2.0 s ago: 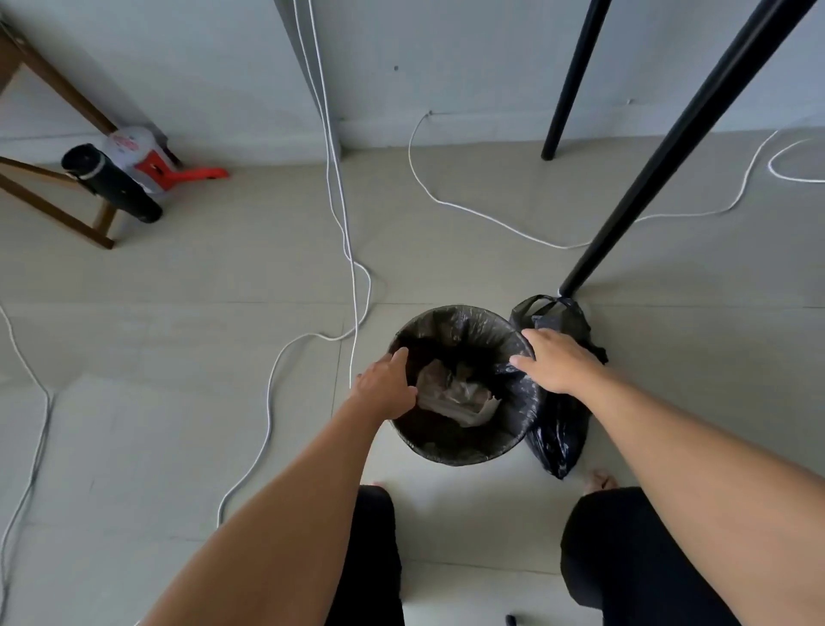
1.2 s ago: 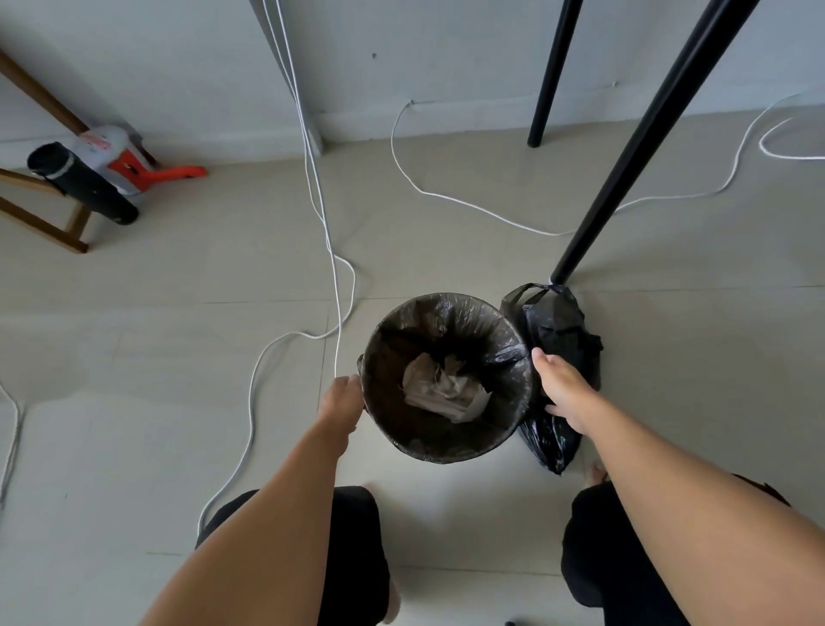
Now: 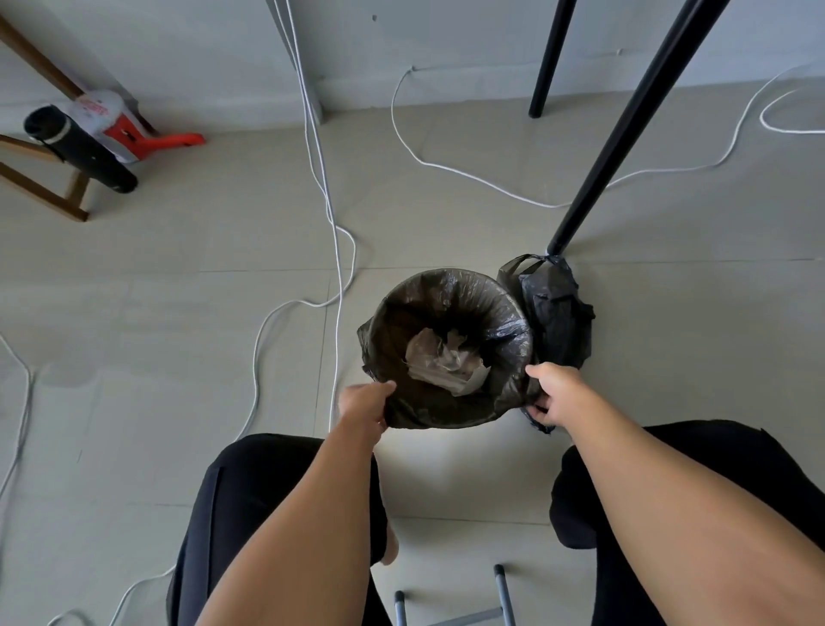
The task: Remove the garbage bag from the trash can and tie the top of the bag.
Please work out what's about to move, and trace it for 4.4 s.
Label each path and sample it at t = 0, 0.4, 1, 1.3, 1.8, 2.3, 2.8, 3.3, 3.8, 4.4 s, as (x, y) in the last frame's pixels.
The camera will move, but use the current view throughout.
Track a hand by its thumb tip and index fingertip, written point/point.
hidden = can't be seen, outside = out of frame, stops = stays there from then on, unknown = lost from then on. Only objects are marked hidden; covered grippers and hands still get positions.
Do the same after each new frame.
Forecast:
black garbage bag with trash: (446, 348) (449, 352) (448, 335) (449, 338) (450, 352) (448, 358) (453, 384) (458, 388) (464, 400) (462, 396)
left hand: (396, 386)/(388, 389) (369, 409)/(378, 403) (357, 331)/(353, 335) (370, 307)/(370, 317) (361, 310)/(364, 322) (387, 283)/(388, 294) (421, 293)/(430, 272) (440, 316)/(443, 291) (447, 297)/(460, 309) (467, 292)/(460, 296)
right hand: (521, 372)/(525, 373) (525, 380)/(527, 379) (543, 300)/(549, 295) (523, 325)/(537, 325) (550, 270)/(557, 282) (501, 255)/(517, 257) (453, 295)/(436, 282) (450, 309)/(457, 302) (448, 281)/(475, 285) (455, 272)/(480, 279)

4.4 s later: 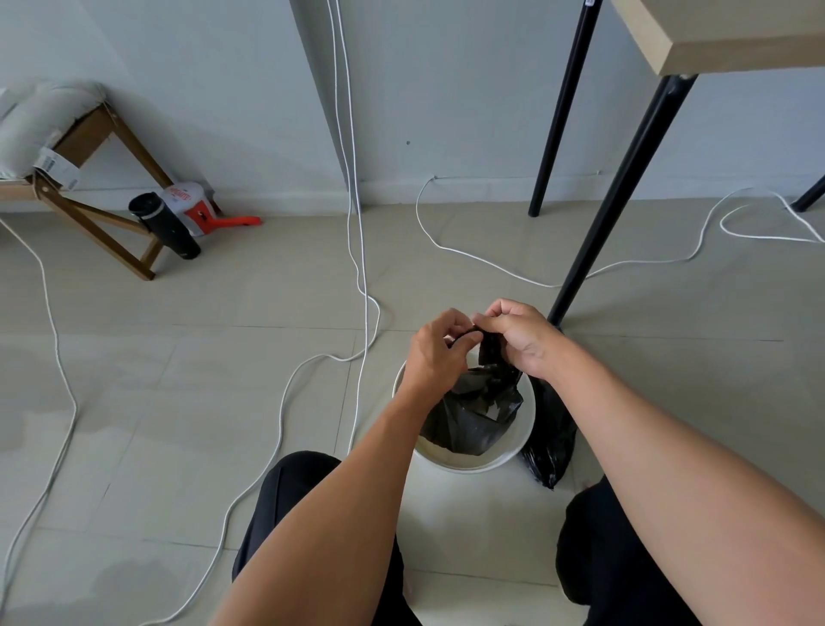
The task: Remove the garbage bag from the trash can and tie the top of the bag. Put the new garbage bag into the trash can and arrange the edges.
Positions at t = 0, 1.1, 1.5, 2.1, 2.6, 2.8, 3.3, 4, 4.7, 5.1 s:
black garbage bag with trash: (473, 409) (436, 374) (425, 368) (345, 337) (311, 419) (312, 432) (288, 398) stops
left hand: (478, 332)/(473, 333) (325, 331)/(325, 336) (289, 328)/(288, 333) (188, 320)/(185, 321) (182, 392)/(188, 382) (183, 394)/(190, 384) (202, 384)/(189, 374) (339, 323)/(323, 308) (472, 368)/(444, 330) (507, 387)/(481, 354)
right hand: (469, 318)/(487, 323) (536, 317)/(548, 322) (509, 308)/(520, 312) (405, 281)/(418, 280) (330, 350)/(319, 349) (312, 360)/(304, 357) (301, 349)/(321, 320) (449, 325)/(471, 282) (596, 360)/(624, 312) (588, 377)/(612, 349)

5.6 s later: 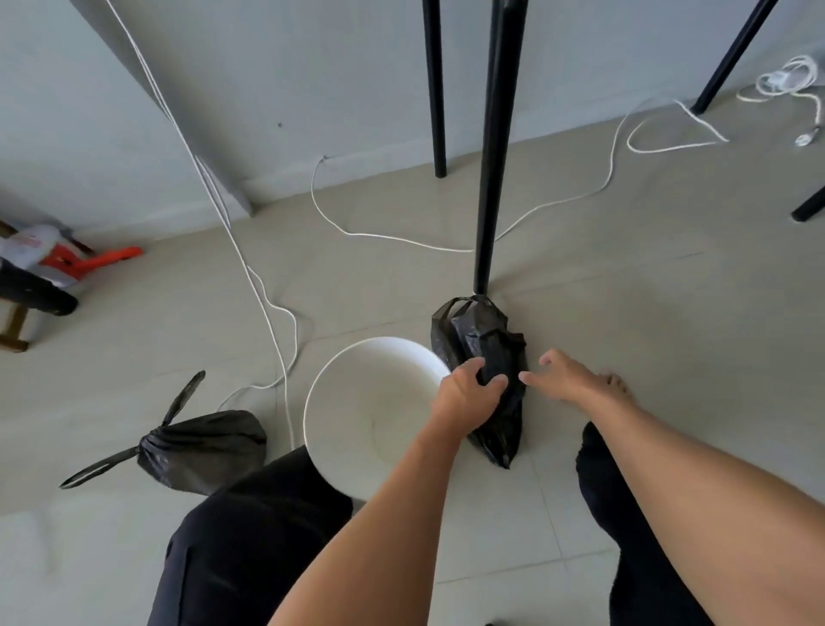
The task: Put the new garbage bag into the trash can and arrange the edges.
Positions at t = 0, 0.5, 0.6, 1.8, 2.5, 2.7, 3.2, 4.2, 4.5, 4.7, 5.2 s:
empty black garbage bag: (487, 361) (487, 361) (483, 370) (522, 358) (369, 305) (355, 327) (375, 375) (400, 413) (405, 426) (413, 425) (406, 404)
left hand: (503, 375)/(479, 359) (497, 375)/(481, 372) (491, 377)/(475, 370) (508, 335)/(507, 329) (311, 354)/(302, 339) (307, 390)/(300, 369) (343, 450)/(324, 416) (351, 366)/(367, 345) (331, 363)/(343, 361) (333, 365)/(342, 357) (312, 380)/(314, 369)
right hand: (518, 372)/(541, 367) (518, 377)/(534, 386) (508, 372)/(521, 384) (548, 343)/(544, 329) (401, 364)/(394, 343) (362, 384)/(358, 310) (376, 374)/(366, 358) (453, 382)/(436, 409) (372, 381)/(374, 388) (404, 417)/(398, 405) (438, 358)/(422, 367)

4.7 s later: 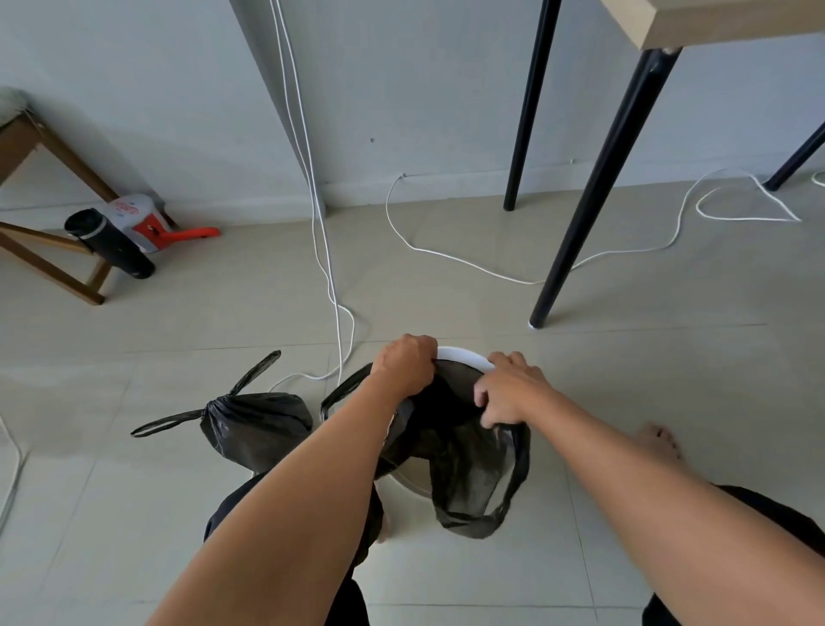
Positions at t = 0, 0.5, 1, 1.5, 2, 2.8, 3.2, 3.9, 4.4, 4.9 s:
empty black garbage bag: (464, 439) (454, 410) (452, 392) (453, 394) (455, 401) (448, 427) (459, 415) (474, 405) stops
left hand: (423, 362)/(429, 357) (394, 374)/(397, 364) (393, 352)/(398, 346) (376, 379)/(385, 372) (425, 370)/(438, 367) (397, 476)/(399, 472) (401, 470)/(401, 473) (406, 470)/(416, 453) (399, 404)/(398, 414) (398, 383)/(390, 397)
right hand: (485, 423)/(477, 411) (518, 375)/(502, 380) (493, 357)/(483, 349) (519, 382)/(507, 382) (463, 389)/(455, 397) (496, 495)/(505, 502) (496, 508)/(513, 495) (536, 495)/(540, 483) (555, 410)/(550, 421) (549, 391)/(553, 405)

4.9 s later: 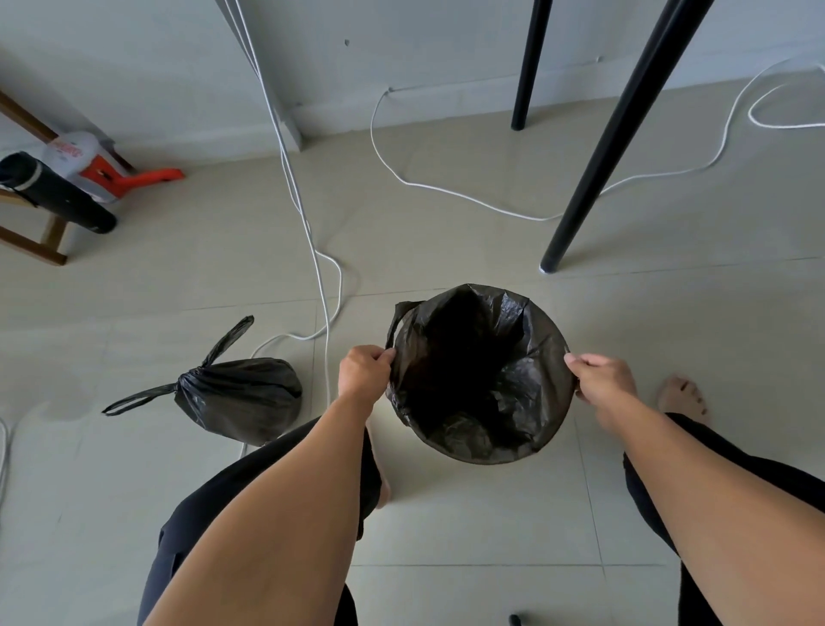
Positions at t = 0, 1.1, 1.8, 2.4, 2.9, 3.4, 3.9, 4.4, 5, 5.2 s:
empty black garbage bag: (478, 373) (480, 373) (478, 373) (462, 382) (469, 384) (471, 384) (462, 391) (462, 384) (465, 375) (467, 378)
white plastic trash can: (481, 376) (482, 374) (478, 373) (464, 384) (470, 386) (472, 385) (462, 392) (461, 384) (465, 374) (466, 377)
left hand: (386, 352)/(376, 372) (425, 384)/(424, 366) (412, 376)/(415, 373) (414, 399)/(414, 389) (409, 420)/(404, 409) (405, 404)/(412, 377) (422, 394)/(423, 385) (398, 409)/(396, 374) (424, 373)/(424, 368) (400, 387)/(408, 366)
right hand: (565, 355)/(569, 371) (469, 405)/(482, 383) (441, 416)/(450, 404) (452, 427)/(460, 412) (492, 446)/(505, 422) (435, 448)/(456, 437) (442, 429)/(470, 436) (459, 451)/(489, 444) (446, 408)/(463, 400) (454, 442)/(478, 431)

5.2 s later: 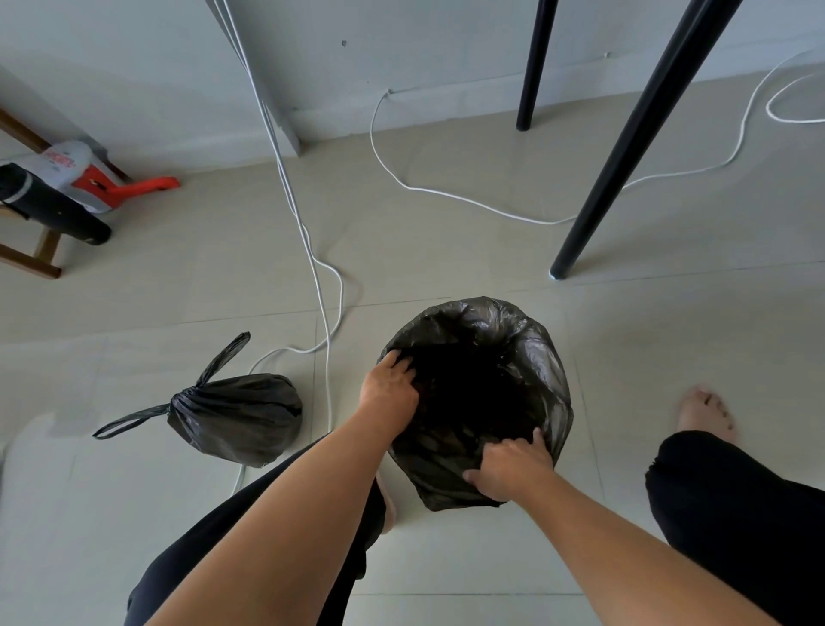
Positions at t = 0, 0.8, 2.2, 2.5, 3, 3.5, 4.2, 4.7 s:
left hand: (405, 409)/(413, 384) (400, 415)/(408, 384) (402, 392)/(411, 374) (405, 423)/(411, 399) (412, 383)/(415, 372) (396, 400)/(405, 373) (396, 396)/(403, 377) (403, 376)/(414, 358)
right hand: (465, 469)/(490, 454) (472, 454)/(497, 433) (471, 460)/(496, 424) (503, 456)/(510, 425) (498, 460)/(509, 433) (488, 456)/(516, 425) (499, 459)/(522, 443) (495, 458)/(518, 445)

